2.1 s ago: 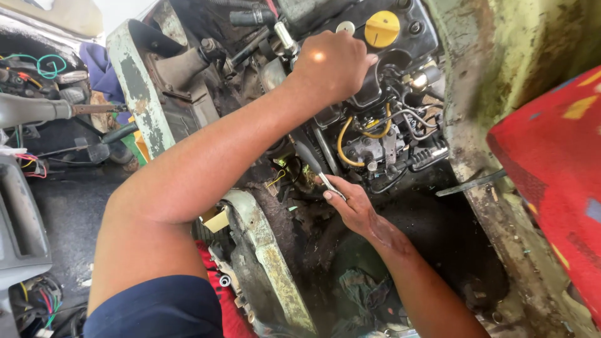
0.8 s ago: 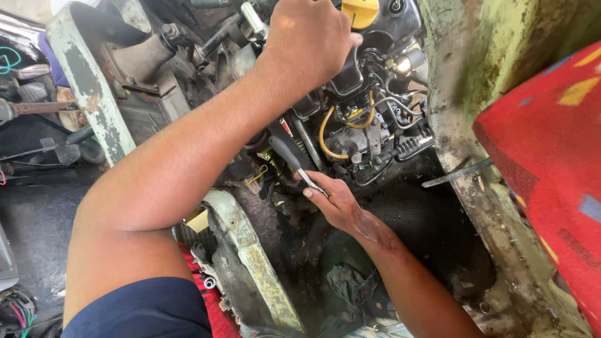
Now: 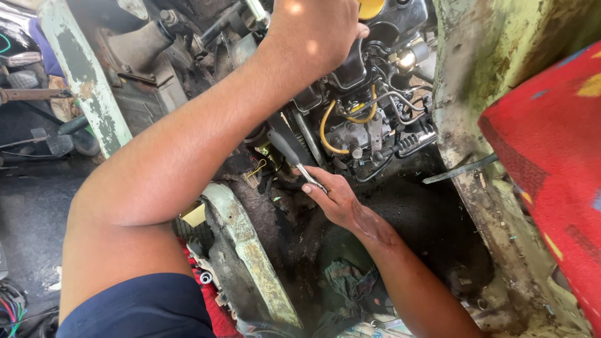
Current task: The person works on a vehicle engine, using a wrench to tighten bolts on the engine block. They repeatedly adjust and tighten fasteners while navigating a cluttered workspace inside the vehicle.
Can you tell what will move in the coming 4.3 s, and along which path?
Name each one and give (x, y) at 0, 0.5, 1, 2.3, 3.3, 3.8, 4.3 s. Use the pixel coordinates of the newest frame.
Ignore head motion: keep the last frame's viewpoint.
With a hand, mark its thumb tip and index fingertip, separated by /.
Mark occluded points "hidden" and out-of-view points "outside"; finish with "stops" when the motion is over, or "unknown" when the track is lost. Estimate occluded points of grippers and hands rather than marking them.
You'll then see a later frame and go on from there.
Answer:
left hand: (359, 34)/(333, 20) (354, 30)/(344, 14) (376, 44)/outside (371, 28)/outside unknown

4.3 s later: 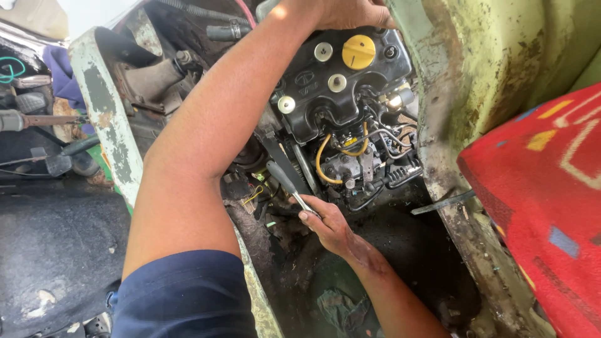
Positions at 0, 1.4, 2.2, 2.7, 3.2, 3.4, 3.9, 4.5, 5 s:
ratchet wrench with dark grey handle: (291, 190) (278, 243) (280, 251) (278, 250) (274, 241) (273, 242) (271, 241) (268, 241) (276, 240)
dark deep socket: (379, 27) hidden (362, 27) (357, 26) (348, 14) (350, 14) (356, 14) (355, 32) (355, 32)
left hand: (393, 22)/(385, 11) (377, 24)/(377, 17) (379, 18)/(383, 26) (379, 29)/(391, 15) (381, 30)/(382, 29) (377, 28)/(375, 31) (378, 33)/(382, 18) (369, 20)/(389, 11) (299, 65)/(300, 46)
right hand: (303, 213)/(293, 199) (299, 255)/(294, 241) (300, 272)/(295, 256) (298, 271)/(291, 255) (291, 263)/(286, 246) (291, 263)/(285, 247) (290, 263)/(283, 245) (286, 262)/(279, 244) (295, 258)/(286, 241)

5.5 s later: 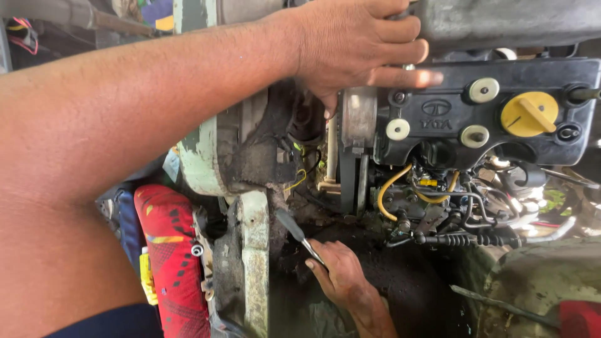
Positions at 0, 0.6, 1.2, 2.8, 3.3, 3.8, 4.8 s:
ratchet wrench with dark grey handle: (298, 234) (287, 243) (391, 219) (563, 234) (554, 199) (533, 186) (547, 189)
left hand: (316, 114)/(435, 74) (324, 102)/(433, 66) (327, 115)/(435, 69) unknown
right hand: (308, 261)/(307, 241) (300, 268)/(301, 251) (369, 249)/(369, 227) (498, 203)/(529, 202) (485, 174)/(589, 171) (469, 170)/(585, 156) (489, 178)/(587, 153)

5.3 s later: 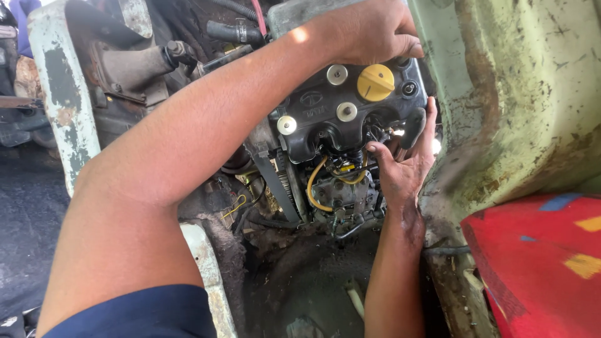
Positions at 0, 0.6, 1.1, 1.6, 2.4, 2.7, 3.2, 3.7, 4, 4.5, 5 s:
ratchet wrench with dark grey handle: (410, 134) (408, 134) (408, 132) (414, 133) (421, 153) (424, 158) (417, 156) (424, 179) (370, 163) (378, 158) (379, 158)
dark deep socket: (403, 59) (400, 36) (386, 31) (372, 26) (350, 53) hidden hidden hidden hidden hidden (393, 32)
left hand: (419, 50)/(415, 46) (417, 54)/(411, 42) (415, 50)/(412, 35) (375, 26)/(371, 23) (341, 52)/(355, 52) (343, 73)/(337, 67) (336, 102)/(334, 78) (359, 115)/(345, 64) (372, 115)/(364, 67) (370, 109)/(364, 66) (403, 39)/(407, 34)
right hand: (362, 142)/(431, 96) (364, 143)/(431, 100) (362, 141)/(431, 98) (371, 136)/(432, 95) (384, 143)/(424, 111) (389, 144)/(430, 113) (373, 143)/(425, 108) (387, 152)/(418, 130) (355, 162)/(407, 130) stops

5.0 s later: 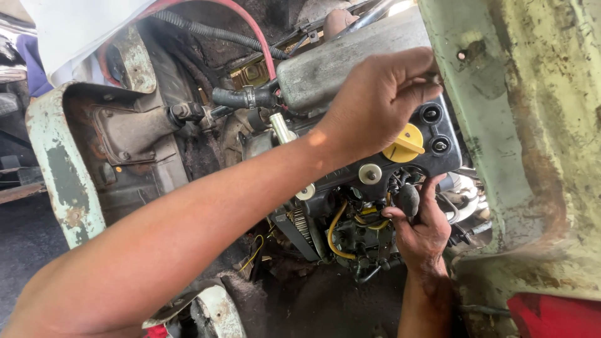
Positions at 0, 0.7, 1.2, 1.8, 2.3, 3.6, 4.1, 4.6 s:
ratchet wrench with dark grey handle: (408, 201) (409, 203) (410, 202) (428, 197) (441, 219) (476, 166) (482, 150) (490, 128)
dark deep socket: (428, 81) (445, 106) (421, 99) (431, 125) (427, 99) hidden hidden hidden
left hand: (441, 92)/(446, 84) (447, 117)/(452, 104) (443, 112)/(432, 109) (446, 108)/(437, 108) (447, 110)/(446, 104) (454, 92)/(436, 63) (449, 114)/(439, 73) (406, 149)/(408, 118)
right hand: (383, 207)/(437, 169) (383, 206)/(439, 171) (385, 207)/(439, 172) (396, 200)/(406, 199) (422, 191)/(431, 177) (481, 110)/(486, 94) (479, 105)/(478, 94) (457, 99)/(469, 84)

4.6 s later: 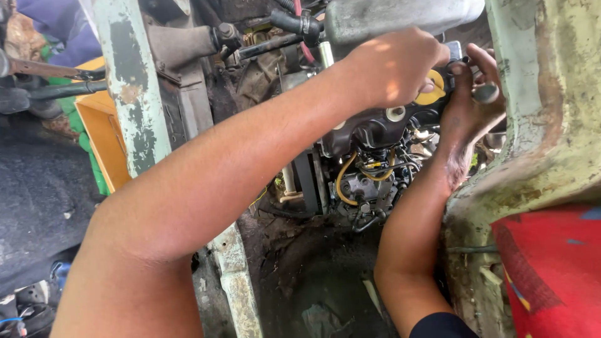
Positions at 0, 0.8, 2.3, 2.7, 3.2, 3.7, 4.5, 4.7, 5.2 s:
ratchet wrench with dark grey handle: (485, 94) (493, 69) outside outside outside outside hidden hidden hidden
left hand: (425, 93)/(428, 68) (419, 59)/(434, 56) outside (320, 326)/(333, 318) outside/(297, 333) outside unknown
right hand: (461, 67)/(472, 55) (470, 56)/(478, 45) outside outside outside outside outside outside outside

